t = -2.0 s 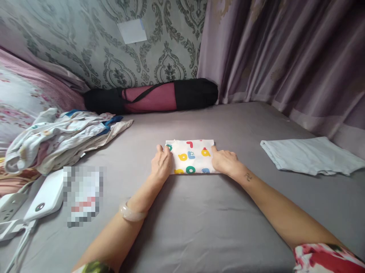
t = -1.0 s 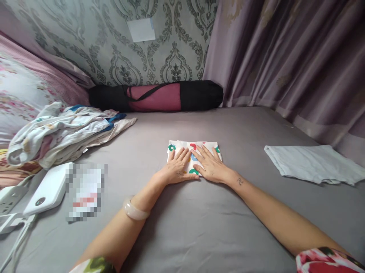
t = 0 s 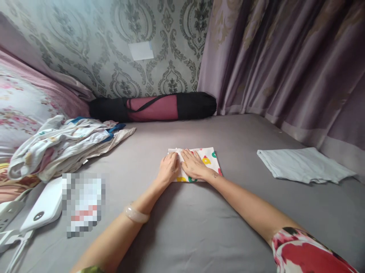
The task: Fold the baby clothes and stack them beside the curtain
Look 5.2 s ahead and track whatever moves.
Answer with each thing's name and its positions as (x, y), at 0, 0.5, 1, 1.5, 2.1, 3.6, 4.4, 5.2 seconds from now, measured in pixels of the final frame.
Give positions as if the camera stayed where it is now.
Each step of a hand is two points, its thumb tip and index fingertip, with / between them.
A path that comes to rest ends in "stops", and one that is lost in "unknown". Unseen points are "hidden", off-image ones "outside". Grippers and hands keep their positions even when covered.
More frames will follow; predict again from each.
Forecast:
white baby garment with colorful letters: (194, 165) (193, 165) (194, 164) (193, 165) (193, 165) (193, 165) (192, 166) (197, 150)
left hand: (176, 161)/(180, 157) (190, 155)/(191, 153) (190, 157)/(189, 152) (188, 159)/(184, 152) (186, 158)/(180, 151) (190, 162)/(185, 154) (179, 152)/(179, 149) (192, 131)/(188, 129)
right hand: (183, 162)/(181, 152) (190, 166)/(188, 152) (190, 163)/(188, 152) (192, 161)/(192, 151) (197, 159)/(198, 150) (195, 161)/(198, 151) (205, 151)/(202, 150) (219, 144)/(211, 139)

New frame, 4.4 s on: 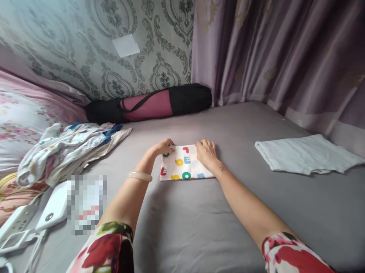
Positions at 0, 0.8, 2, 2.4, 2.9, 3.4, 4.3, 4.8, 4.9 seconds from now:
white baby garment with colorful letters: (187, 162) (187, 148) (188, 151) stops
left hand: (173, 150)/(174, 147) (177, 131)/(175, 128) (176, 156)/(174, 163) (184, 146)/(182, 138) (186, 147)/(184, 141) (186, 147)/(186, 141) (194, 144)/(189, 137) (191, 145)/(187, 138) (187, 144)/(183, 137)
right hand: (199, 147)/(197, 146) (210, 141)/(202, 135) (198, 151)/(199, 156) (189, 147)/(187, 138) (189, 149)/(187, 141) (189, 149)/(187, 141) (197, 139)/(191, 134) (195, 140)/(191, 134) (193, 142)/(190, 133)

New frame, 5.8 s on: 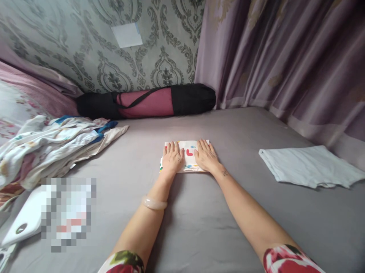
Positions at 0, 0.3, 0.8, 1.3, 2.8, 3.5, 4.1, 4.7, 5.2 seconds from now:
left hand: (183, 149)/(176, 142) (181, 149)/(175, 143) (177, 148)/(174, 144) (155, 138)/(163, 142) unknown
right hand: (196, 150)/(198, 141) (197, 150)/(199, 141) (198, 149)/(202, 141) (192, 149)/(197, 141) (162, 153)/(166, 144) (187, 150)/(188, 139) (185, 152)/(184, 143) (207, 150)/(211, 156) (207, 157)/(206, 155)

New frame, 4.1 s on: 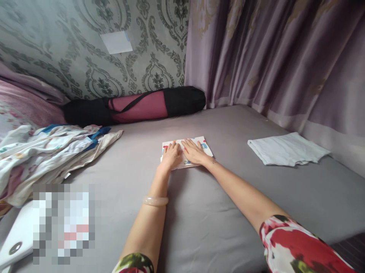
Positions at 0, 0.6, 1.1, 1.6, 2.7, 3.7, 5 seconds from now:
white baby garment with colorful letters: (187, 152) (187, 154) (195, 155) (225, 149) (285, 144) (287, 148) hidden
left hand: (179, 152)/(180, 146) (166, 154)/(163, 156) (170, 153)/(165, 156) (201, 137)/(195, 130) (274, 151)/(270, 140) (276, 169)/(274, 164) (169, 167)/(165, 159)
right hand: (183, 149)/(181, 141) (203, 145)/(207, 150) (204, 151)/(203, 150) (236, 151)/(235, 149) (322, 137)/(315, 132) (292, 137)/(293, 136) unknown

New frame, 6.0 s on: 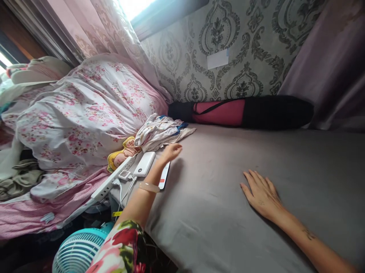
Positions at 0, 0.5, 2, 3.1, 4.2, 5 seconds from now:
white lion-print baby shirt: (148, 131) (151, 129) (239, 140) (292, 160) (292, 197) (260, 197)
left hand: (181, 149)/(182, 148) (144, 136)/(142, 135) (251, 113)/(248, 107) (248, 129)/(244, 127) (256, 157)/(249, 159) (226, 133)/(220, 130)
right hand: (244, 185)/(244, 174) (244, 184)/(243, 174) (255, 179)/(248, 171) outside/(361, 154) (329, 181)/(321, 177) (361, 143)/(349, 148)

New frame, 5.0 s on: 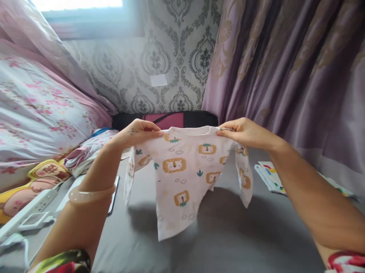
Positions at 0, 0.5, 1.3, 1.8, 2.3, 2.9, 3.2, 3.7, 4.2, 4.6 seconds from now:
white lion-print baby shirt: (187, 173) (196, 146) (196, 140) (199, 149) (198, 202) (196, 196) (193, 182) (189, 174) (190, 171) (191, 170)
left hand: (163, 135)/(161, 134) (165, 130)/(162, 131) (172, 122)/(169, 124) (157, 123)/(158, 122) (157, 148)/(157, 148) (172, 156)/(171, 159) (172, 149)/(172, 152) (175, 142)/(176, 143) (209, 154)/(207, 148) (209, 155)/(208, 149)
right hand: (216, 132)/(218, 136) (219, 130)/(222, 132) (219, 123)/(220, 126) (234, 118)/(229, 120) (234, 139)/(231, 143) (207, 159)/(208, 160) (203, 151)/(205, 153) (201, 143)/(204, 147) (206, 140)/(210, 148) (234, 157)/(236, 157)

